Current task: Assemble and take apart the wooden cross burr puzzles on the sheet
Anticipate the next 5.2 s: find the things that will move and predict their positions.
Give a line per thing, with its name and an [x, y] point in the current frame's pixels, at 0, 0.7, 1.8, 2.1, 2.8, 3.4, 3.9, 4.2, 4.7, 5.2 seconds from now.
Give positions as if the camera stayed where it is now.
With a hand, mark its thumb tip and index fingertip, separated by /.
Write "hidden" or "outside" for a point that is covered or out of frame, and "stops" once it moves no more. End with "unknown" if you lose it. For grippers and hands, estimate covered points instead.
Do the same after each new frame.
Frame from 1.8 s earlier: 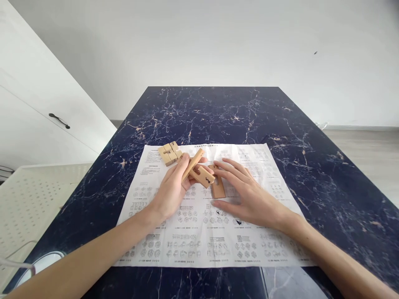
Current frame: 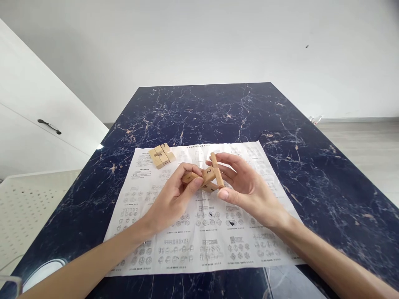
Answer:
flat brown wooden slat marked 1: [217, 171] [204, 188] [205, 186] [207, 188] [210, 193] [213, 184] [210, 183] [216, 181] [214, 186] [215, 188]
flat brown wooden slat marked 2: [208, 176] [208, 185] [211, 181] [213, 182] [211, 189] [213, 181] [209, 180] [216, 183] [216, 187] [217, 189]
flat brown wooden slat marked 3: [199, 181] [213, 191] [213, 185] [215, 187] [214, 192] [210, 181] [207, 180] [214, 181] [211, 184] [212, 185]
left hand: [203, 178]/[204, 179] [196, 176]/[201, 174] [198, 174]/[196, 182] [201, 175]/[197, 182] [206, 179]/[199, 189] [210, 186]/[205, 198] [208, 183]/[207, 196] [211, 185]/[212, 196] [208, 184]/[203, 201] [207, 185]/[205, 201]
right hand: [216, 195]/[215, 159] [197, 212]/[204, 170] [200, 206]/[209, 173] [203, 209]/[209, 176] [206, 215]/[206, 181] [214, 190]/[207, 185] [214, 193]/[203, 176] [200, 213]/[218, 154] [208, 208]/[211, 164] [204, 211]/[213, 163]

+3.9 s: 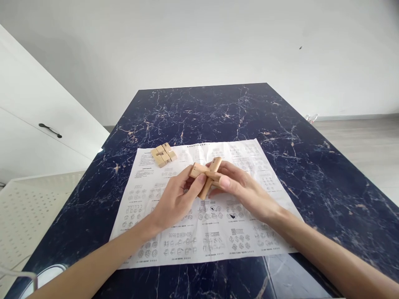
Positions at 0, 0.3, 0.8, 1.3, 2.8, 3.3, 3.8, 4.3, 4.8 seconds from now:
flat brown wooden slat marked 1: [211, 178] [216, 175] [214, 181] [215, 183] [251, 144] stops
flat brown wooden slat marked 2: [209, 175] [216, 178] [216, 182] [217, 184] [251, 144] stops
flat brown wooden slat marked 3: [208, 175] [214, 176] [211, 179] [212, 180] [251, 144] stops
pale notched wooden block marked 1: [158, 157] [158, 157] [158, 157] [158, 157] [163, 157] [190, 181] [191, 183] [183, 170] [193, 164]
pale notched wooden block marked 2: [163, 154] [163, 154] [163, 154] [163, 154] [169, 154] [198, 180] [199, 180] stops
pale notched wooden block marked 3: [170, 152] [170, 152] [170, 152] [170, 152] [176, 151] [206, 179] [207, 181] [210, 177] [221, 163]
left hand: [209, 176]/[208, 189] [211, 178]/[213, 189] [209, 177]/[205, 194] [208, 178]/[206, 193] [182, 162]/[169, 137] [210, 195]/[205, 163] [208, 201]/[205, 163] [191, 184]/[192, 161] [189, 161]/[192, 176]
right hand: [215, 184]/[204, 171] [202, 205]/[218, 150] [209, 200]/[211, 159] [206, 203]/[213, 157] [234, 155]/[257, 131] [242, 154]/[248, 139] [213, 188]/[207, 169] [211, 189]/[206, 166] [218, 172]/[217, 153]

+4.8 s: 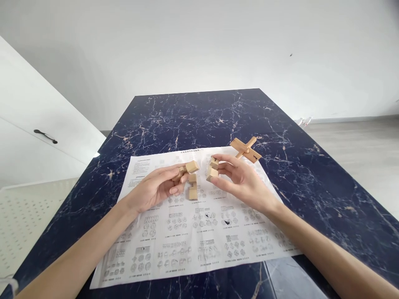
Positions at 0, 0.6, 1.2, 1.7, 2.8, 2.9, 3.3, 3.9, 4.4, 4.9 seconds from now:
pale notched wooden block marked 1: [186, 170] [182, 169] [180, 172] [174, 173] [192, 177] [194, 177] [194, 182] [200, 187] [197, 190] [201, 193]
pale notched wooden block marked 3: [213, 169] [215, 171] [208, 170] [196, 177] [194, 181] [195, 179] [195, 181] [200, 180] [197, 182] [200, 184]
left hand: [182, 168]/[185, 183] [181, 165]/[185, 178] [177, 161]/[172, 180] [182, 169]/[187, 170] [197, 190]/[204, 167] [196, 187]/[205, 169] [193, 180]/[204, 176] [209, 211]/[203, 176] [210, 213]/[203, 178] [211, 217]/[206, 180]
right hand: [209, 179]/[210, 159] [220, 161]/[228, 182] [216, 166]/[219, 186] [208, 180]/[201, 177] [204, 188]/[207, 186] [204, 185]/[207, 185] [205, 183]/[206, 189] [211, 172]/[217, 194] [208, 177]/[220, 203] [209, 181]/[227, 204]

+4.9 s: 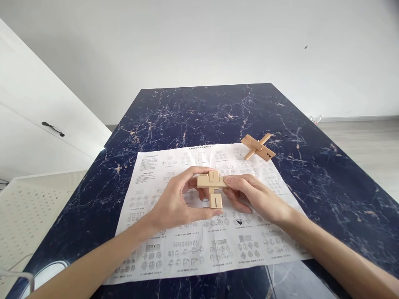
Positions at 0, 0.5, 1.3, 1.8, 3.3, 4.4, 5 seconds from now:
pale notched wooden block marked 1: [215, 190] [214, 189] [196, 164] [193, 162] [215, 187] [212, 181] [236, 158]
pale notched wooden block marked 2: [204, 194] [204, 194] [204, 194] [204, 194] [218, 189] [216, 179] [235, 160]
pale notched wooden block marked 3: [213, 181] [211, 181] [194, 160] [190, 157] [213, 179] [208, 180] [238, 159]
left hand: [223, 216]/[218, 177] [222, 214]/[216, 176] [208, 180]/[200, 159] [205, 174]/[192, 152] [221, 209]/[215, 172] [220, 201]/[214, 165] [209, 175]/[202, 157]
right hand: [222, 178]/[240, 203] [221, 177]/[237, 199] [218, 177]/[226, 187] [202, 204]/[197, 179] [218, 188]/[210, 180] [223, 171]/[227, 205] [232, 161]/[219, 162]

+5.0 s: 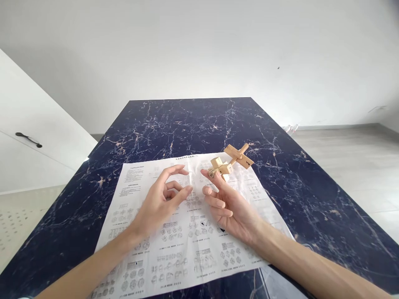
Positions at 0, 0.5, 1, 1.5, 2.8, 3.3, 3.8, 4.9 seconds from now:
flat brown wooden slat marked 1: [239, 155] [239, 155] [239, 155] [239, 155] [239, 155] [233, 155] [227, 154] [187, 200]
flat brown wooden slat marked 2: [239, 155] [239, 155] [239, 155] [239, 155] [239, 155] [233, 155] [227, 154] [190, 199]
flat brown wooden slat marked 3: [239, 155] [239, 155] [239, 155] [239, 155] [239, 155] [233, 155] [227, 154] [190, 202]
pale notched wooden block marked 1: [220, 169] [222, 166] [222, 166] [221, 168] [259, 178] stops
pale notched wooden block marked 2: [217, 171] [222, 165] [222, 164] [219, 168] [258, 179] stops
pale notched wooden block marked 3: [221, 169] [223, 167] [223, 167] [221, 169] [261, 180] stops
left hand: [193, 187]/[187, 169] [191, 185]/[188, 170] [194, 187]/[190, 178] [194, 188]/[192, 183] [184, 193]/[187, 191] [186, 204]/[191, 202] [188, 203]/[193, 202] [199, 230]/[197, 179]
right hand: [214, 172]/[203, 173] [228, 161]/[209, 159] [218, 175]/[207, 153] [216, 174]/[216, 153] [233, 225]/[234, 222] unknown

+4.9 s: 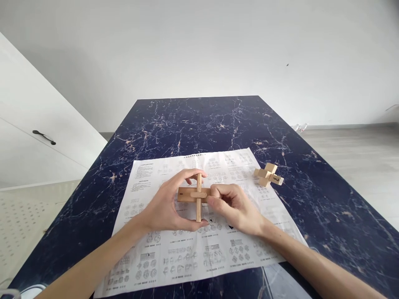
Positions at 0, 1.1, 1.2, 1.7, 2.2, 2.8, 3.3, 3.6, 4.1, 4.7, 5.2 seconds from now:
flat brown wooden slat marked 1: [196, 195] [194, 193] [194, 194] [195, 194] [192, 192] [195, 190] [192, 185] [190, 182] [194, 182] [199, 187] [199, 188]
flat brown wooden slat marked 2: [199, 194] [201, 193] [201, 193] [203, 193] [199, 190] [197, 190] [197, 185] [196, 182] [195, 186] [200, 188] [201, 188]
flat brown wooden slat marked 3: [199, 198] [198, 194] [198, 195] [200, 194] [195, 191] [195, 190] [195, 188] [192, 185] [194, 187] [199, 190] [200, 190]
left hand: [209, 224]/[207, 175] [209, 216]/[204, 173] [210, 219]/[204, 173] [211, 223]/[203, 173] [208, 215]/[200, 171] [206, 219]/[200, 173] [207, 217]/[199, 167] [202, 215]/[194, 162] [202, 217]/[200, 166] [207, 218]/[205, 169] [209, 222]/[204, 169]
right hand: [205, 201]/[227, 209] [206, 196]/[200, 193] [207, 195]/[200, 194] [208, 194]/[204, 194] [210, 192]/[205, 192] [211, 192]/[204, 194] [208, 192]/[204, 187] [203, 195]/[202, 183] [205, 192]/[203, 183] [209, 191]/[206, 188] [210, 191]/[207, 185]

